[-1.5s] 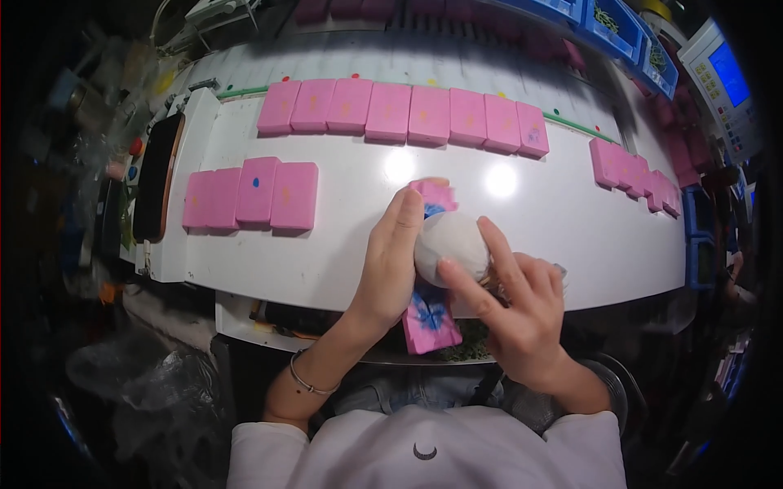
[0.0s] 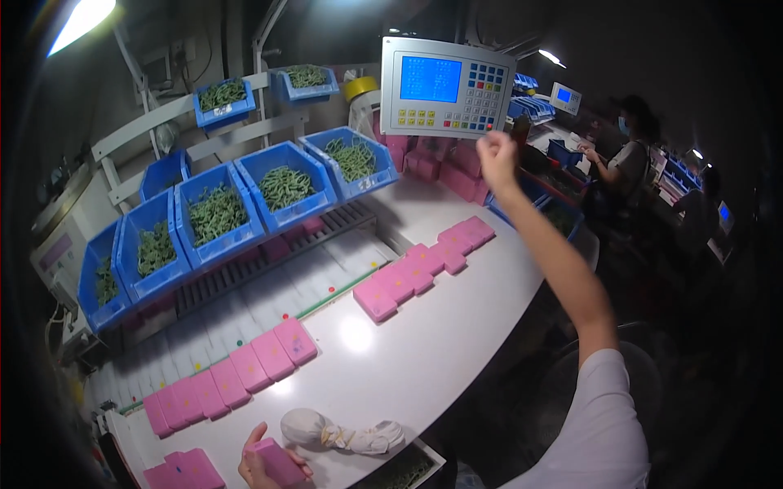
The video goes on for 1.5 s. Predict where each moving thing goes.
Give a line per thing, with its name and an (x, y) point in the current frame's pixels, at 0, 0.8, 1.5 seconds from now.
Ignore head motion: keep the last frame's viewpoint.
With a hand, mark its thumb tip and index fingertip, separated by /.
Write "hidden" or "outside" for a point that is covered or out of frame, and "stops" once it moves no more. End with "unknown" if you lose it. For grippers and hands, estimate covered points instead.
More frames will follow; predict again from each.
pink two-part mold: (276, 463) (270, 443) hidden
right hand: (478, 144)/(484, 138) (488, 105)/(493, 102) (486, 100)/(496, 101)

